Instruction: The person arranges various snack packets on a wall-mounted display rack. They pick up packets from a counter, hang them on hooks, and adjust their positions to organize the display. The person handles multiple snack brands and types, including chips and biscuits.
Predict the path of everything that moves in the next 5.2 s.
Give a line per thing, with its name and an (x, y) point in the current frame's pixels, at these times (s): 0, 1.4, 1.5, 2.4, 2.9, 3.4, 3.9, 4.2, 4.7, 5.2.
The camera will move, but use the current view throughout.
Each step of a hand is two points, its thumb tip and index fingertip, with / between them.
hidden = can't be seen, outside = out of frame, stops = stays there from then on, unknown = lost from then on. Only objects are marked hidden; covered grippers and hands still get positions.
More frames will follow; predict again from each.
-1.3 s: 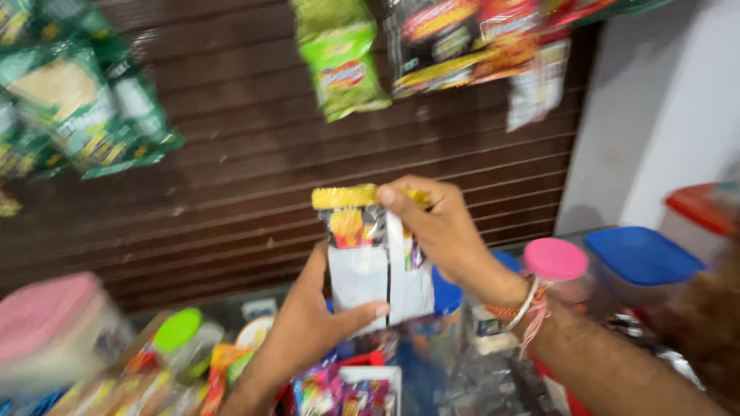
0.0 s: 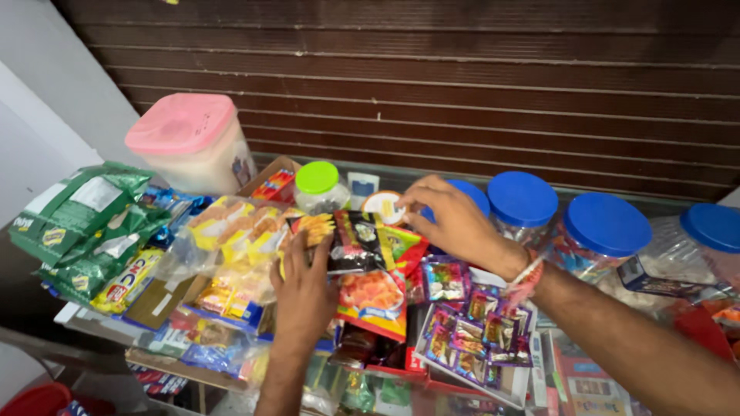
left hand: (338, 280)/(324, 235) outside outside (727, 247)/(696, 238) (737, 255)/(701, 242) (727, 255)/(697, 235) outside outside outside outside
right hand: (409, 219)/(402, 206) outside outside (732, 239)/(734, 234) outside outside outside outside outside outside

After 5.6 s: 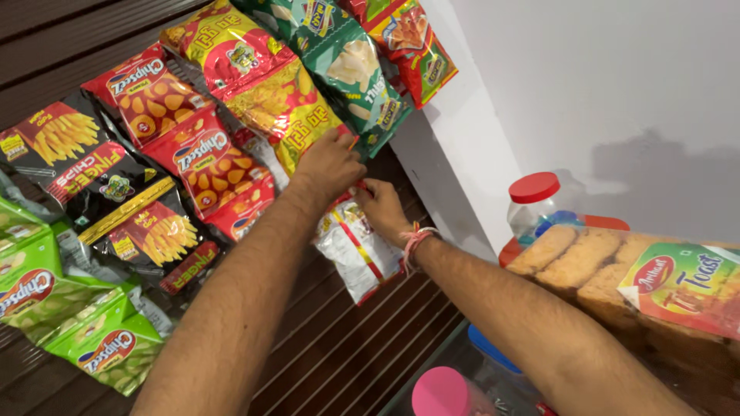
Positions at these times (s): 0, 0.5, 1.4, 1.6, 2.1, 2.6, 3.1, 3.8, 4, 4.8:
red and yellow snack packet with white back: (357, 247) (358, 235) (350, 236) (351, 236) (346, 238) (349, 239) (342, 239) (341, 240) (342, 239) (344, 245)
left hand: (353, 177)/(350, 177) (355, 165)/(350, 164) (350, 159)/(347, 161) (349, 161)/(352, 164) (346, 167)/(350, 169) (340, 167)/(341, 164) (335, 169)/(334, 170) (335, 171)/(332, 169) (334, 173)/(331, 172) (334, 178)/(332, 172)
right hand: (353, 190)/(352, 196) (353, 174)/(354, 172) (356, 178)/(358, 191) (356, 179)/(357, 190) (353, 181)/(350, 186) (350, 179)/(349, 189) (335, 184)/(332, 189) (330, 195)/(335, 202) (331, 189)/(333, 200) (326, 203)/(331, 207)

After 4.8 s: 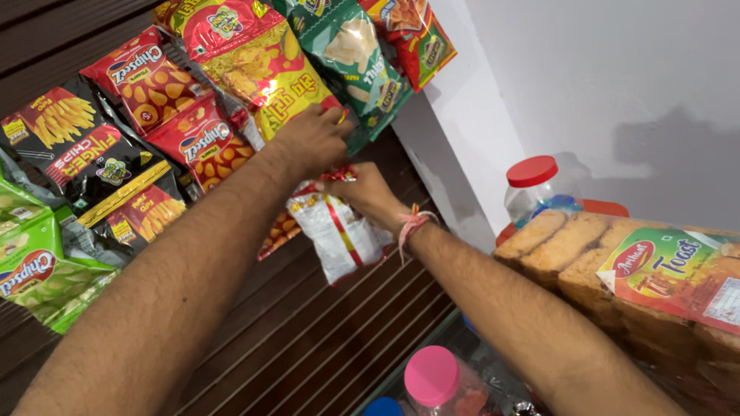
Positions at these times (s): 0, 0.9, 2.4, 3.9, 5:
red and yellow snack packet with white back: (338, 228) (338, 229) (332, 225) (333, 240) (358, 266)
left hand: (328, 162)/(327, 156) (329, 170)/(323, 166) (323, 167)/(324, 164) (315, 178)/(317, 169) (346, 200)/(353, 189)
right hand: (319, 187)/(325, 190) (325, 183)/(322, 183) (320, 181)/(317, 178) (318, 201)/(310, 196) (346, 229)/(350, 231)

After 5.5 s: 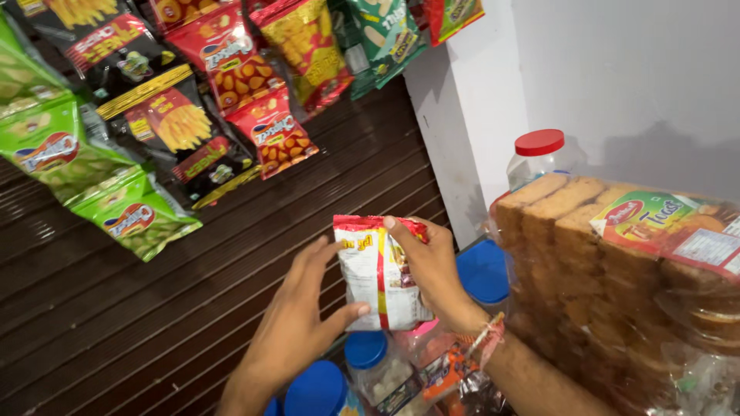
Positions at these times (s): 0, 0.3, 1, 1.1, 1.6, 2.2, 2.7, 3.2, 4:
red and yellow snack packet with white back: (382, 273) (350, 313) outside outside outside outside outside outside outside
left hand: (362, 308)/(334, 241) (338, 381)/(313, 317) outside outside outside outside outside outside outside
right hand: (389, 221)/(383, 234) (351, 263)/(343, 275) outside outside outside outside outside outside outside

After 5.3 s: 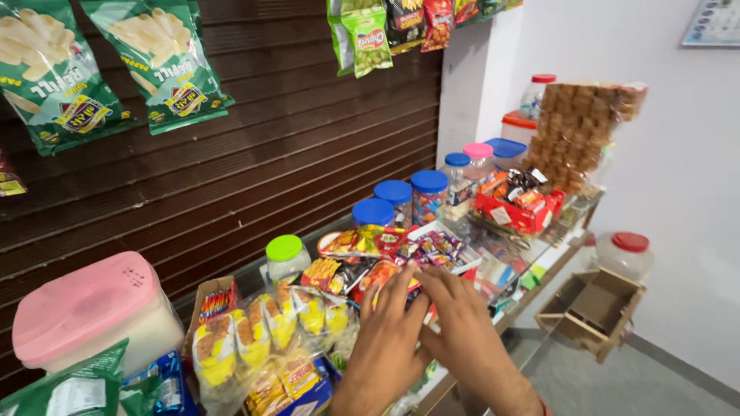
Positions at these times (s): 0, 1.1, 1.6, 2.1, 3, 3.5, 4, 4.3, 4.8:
left hand: (423, 342)/(427, 291) outside unknown
right hand: (426, 328)/(420, 273) outside unknown

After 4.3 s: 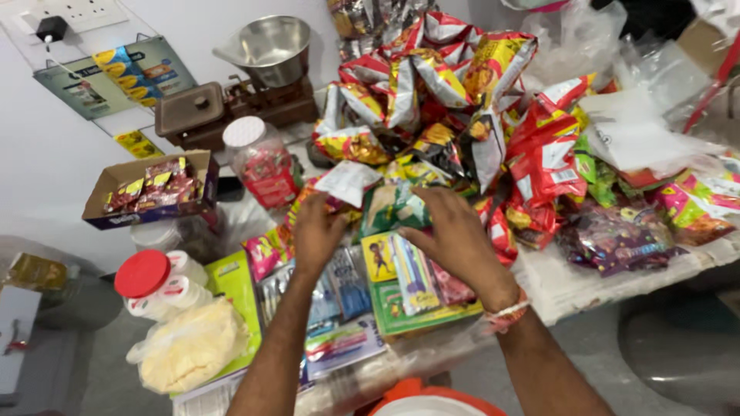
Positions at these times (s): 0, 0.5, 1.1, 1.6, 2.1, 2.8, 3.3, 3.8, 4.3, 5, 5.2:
strip of pink Tedhe Medhe snack packets: (314, 210) (296, 214) (322, 132) (375, 138) (457, 220) (403, 352) outside outside outside hidden hidden
left hand: (342, 217)/(325, 195) (290, 239)/(270, 220) (289, 133)/(273, 90) (336, 104)/(339, 63) (405, 173)/(402, 127) (417, 360)/(349, 284) outside outside outside unknown
right hand: (402, 233)/(416, 188) (376, 221)/(384, 177) (386, 200)/(400, 154) (416, 163)/(405, 92) (460, 166)/(441, 128) (406, 282)/(377, 262) outside/(400, 396) outside outside unknown

